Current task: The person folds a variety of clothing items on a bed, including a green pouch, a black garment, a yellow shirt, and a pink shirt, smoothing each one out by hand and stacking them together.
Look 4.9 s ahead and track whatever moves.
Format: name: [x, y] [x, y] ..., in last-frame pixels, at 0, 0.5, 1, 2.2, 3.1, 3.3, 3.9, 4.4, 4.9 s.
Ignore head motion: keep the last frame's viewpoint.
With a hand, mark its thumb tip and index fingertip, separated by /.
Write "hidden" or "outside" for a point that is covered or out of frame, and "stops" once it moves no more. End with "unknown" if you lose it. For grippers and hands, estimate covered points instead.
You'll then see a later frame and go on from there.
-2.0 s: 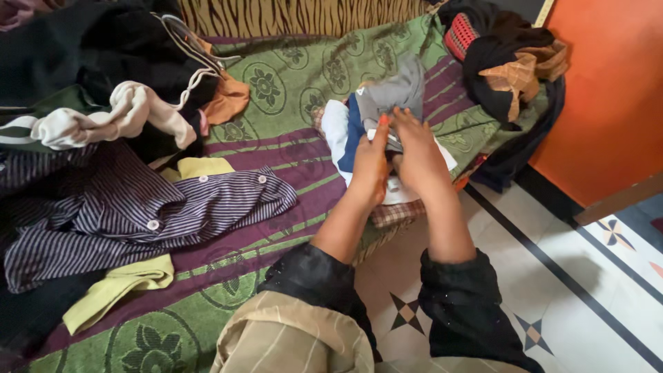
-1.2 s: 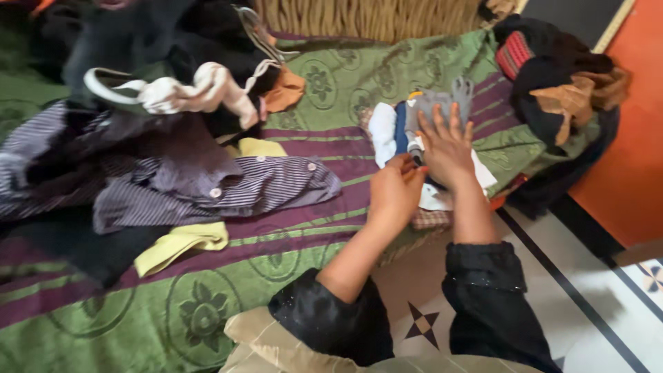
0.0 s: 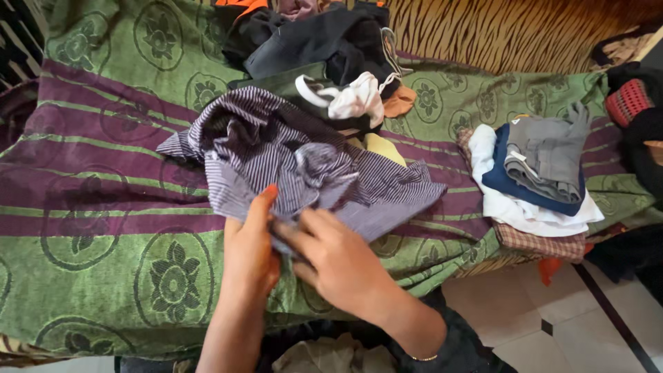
green shorts with white waistband and drawstring: [326, 95] [326, 95] [326, 95] [341, 169] [345, 179] [364, 140] [390, 142] [362, 191] [350, 187]
purple striped button shirt: [295, 166] [293, 188] [297, 188] [231, 184] stops
left hand: [267, 190]/[272, 182] [253, 203]/[254, 185] [286, 220]/[279, 230] [286, 143]/[274, 117] [315, 177]/[282, 137] [345, 219]/[310, 141] [302, 173]/[301, 140] [327, 178]/[329, 147] [337, 147]/[290, 92]
right hand: [295, 267]/[275, 219] [334, 194]/[333, 150] [381, 149]/[392, 114] [336, 131]/[314, 113] [333, 153]/[327, 117] [357, 83]/[367, 69] [452, 76]/[453, 49] [372, 142]/[355, 135] [344, 166]/[321, 143]

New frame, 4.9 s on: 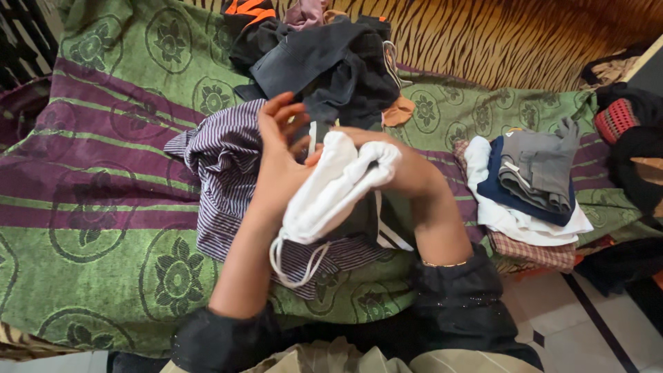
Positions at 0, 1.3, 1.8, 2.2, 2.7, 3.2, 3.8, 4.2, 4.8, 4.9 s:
green shorts with white waistband and drawstring: [347, 192] [415, 146] [431, 116] [425, 151] [369, 189] [361, 167] [377, 174] [340, 157] [333, 145] [358, 114]
left hand: [338, 151]/[294, 99] [347, 136]/[337, 116] [364, 153]/[345, 143] [381, 183]/[368, 141] [330, 138]/[343, 130] [330, 153]/[294, 106] [333, 128]/[324, 127] [325, 154]/[329, 142] [289, 127]/[321, 130] [295, 121]/[337, 132]
right hand: [344, 170]/[323, 147] [507, 51]/[466, 37] [520, 55]/[501, 25] [486, 73]/[472, 51] [458, 135]/[397, 112] [409, 169]/[414, 95] [432, 126]/[420, 112] [370, 124]/[390, 101] [336, 185]/[347, 135] [357, 158]/[370, 127]

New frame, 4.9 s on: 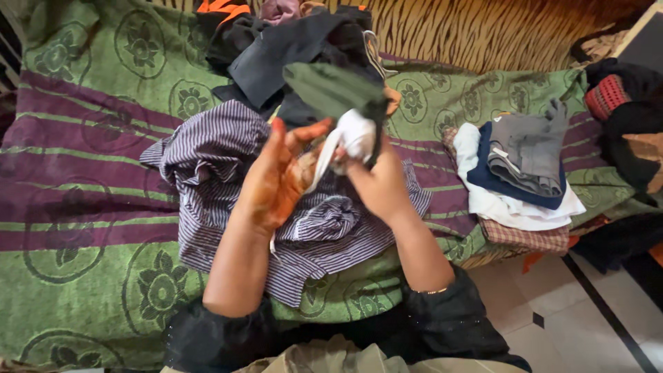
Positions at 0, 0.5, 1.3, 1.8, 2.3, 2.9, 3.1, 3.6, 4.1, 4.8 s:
green shorts with white waistband and drawstring: [340, 109] [347, 141] [323, 158] [319, 149] [379, 124] [546, 128] [616, 110] [538, 138] [557, 143] [529, 146]
left hand: [273, 121]/[319, 129] [348, 172]/[331, 127] [316, 167]/[314, 122] [301, 158]/[308, 123] [329, 147]/[327, 109] [603, 182]/[550, 97] [564, 120]/[586, 105] [503, 136]/[512, 142] [549, 159]/[544, 153] [530, 180]/[518, 151]
right hand: [341, 155]/[353, 122] [407, 138]/[373, 140] [434, 129]/[430, 120] [309, 199]/[314, 155] [407, 143]/[404, 135] [554, 179]/[536, 163] [581, 155]/[601, 130] [521, 161]/[530, 142] [582, 136]/[572, 140] [530, 154]/[542, 134]

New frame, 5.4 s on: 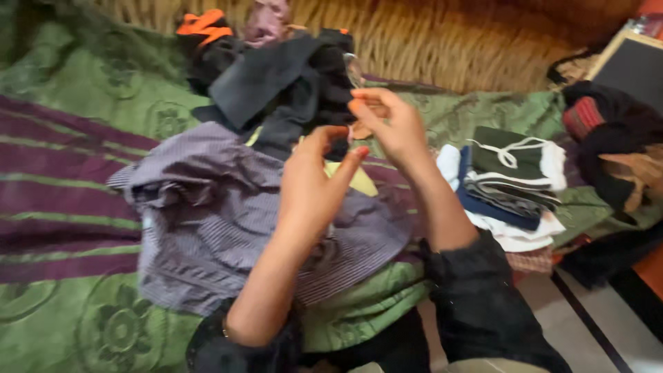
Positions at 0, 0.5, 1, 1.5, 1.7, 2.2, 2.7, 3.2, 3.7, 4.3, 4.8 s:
black jeans with striped waistband: [282, 88] [286, 89] [306, 81] [357, 90] [373, 90] [375, 84] [290, 170] [350, 202] [318, 233] [334, 236] [398, 206]
left hand: [363, 148]/[343, 129] [292, 168]/[285, 161] [276, 161]/[268, 154] [262, 154]/[245, 152] [268, 158]/[242, 156] [265, 150]/[252, 138] [234, 179]/[233, 155] [355, 306]/[305, 187] [303, 298]/[298, 238] [341, 286]/[341, 243] [339, 222]/[301, 165]
right hand: [358, 109]/[357, 94] [307, 86]/[319, 64] [362, 75]/[362, 52] [427, 84]/[414, 57] [437, 75]/[425, 50] [418, 76]/[400, 49] [296, 240]/[291, 180] [416, 250]/[364, 210] [379, 324]/[353, 232] [380, 268]/[362, 229] [448, 218]/[429, 199]

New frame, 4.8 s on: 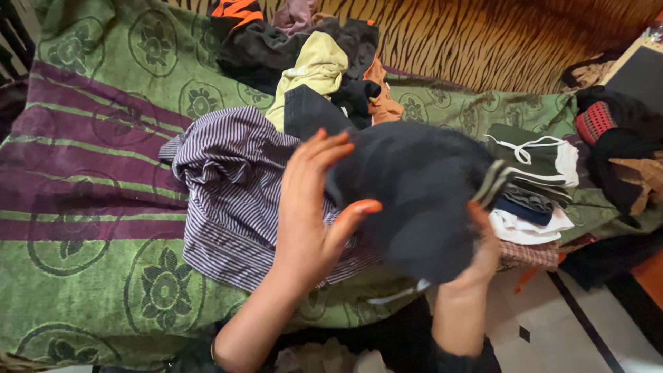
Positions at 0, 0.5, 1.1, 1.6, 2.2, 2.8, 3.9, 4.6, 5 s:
black jeans with striped waistband: [414, 197] [469, 164] [483, 153] [476, 192] [492, 184] [484, 185] [498, 195] [511, 186] [502, 193]
left hand: [379, 205]/[346, 149] [375, 171]/[412, 193] [391, 68]/[398, 61] [347, 153]/[287, 116] [388, 124]/[364, 114] [442, 213]/[440, 187] [404, 163]/[410, 146] [379, 140]/[379, 124] [369, 141]/[364, 129]
right hand: [468, 210]/[449, 191] [525, 196]/[516, 173] [567, 224]/[552, 191] [571, 229]/[557, 195] [578, 216]/[566, 186] [566, 223]/[554, 200] [611, 233]/[608, 207] [652, 239]/[648, 211] [643, 240]/[636, 210]

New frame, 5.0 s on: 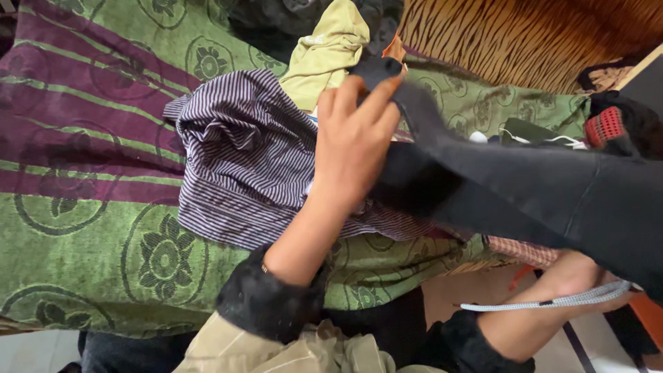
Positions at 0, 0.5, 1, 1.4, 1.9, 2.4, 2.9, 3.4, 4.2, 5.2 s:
black jeans with striped waistband: [518, 192] [520, 199] [415, 162] [405, 188] [404, 197] [443, 212] [445, 204] [387, 177] [348, 84] [341, 115]
left hand: [391, 122]/[387, 108] [394, 186]/[386, 181] [249, 85]/[227, 37] [276, 118]/[235, 137] [275, 94]/[273, 101] [434, 229]/[458, 179] [413, 278]/[405, 215] [405, 247]/[422, 210] [376, 155]/[367, 107] [306, 84]/[337, 90]
right hand: [648, 252]/[646, 222] [652, 259]/[659, 234] [552, 205]/[544, 185] [544, 228]/[532, 215] [537, 229]/[524, 210] [529, 224]/[516, 198] [587, 230]/[535, 169] [440, 216]/[445, 157] [394, 73]/[367, 71] [355, 106]/[373, 75]

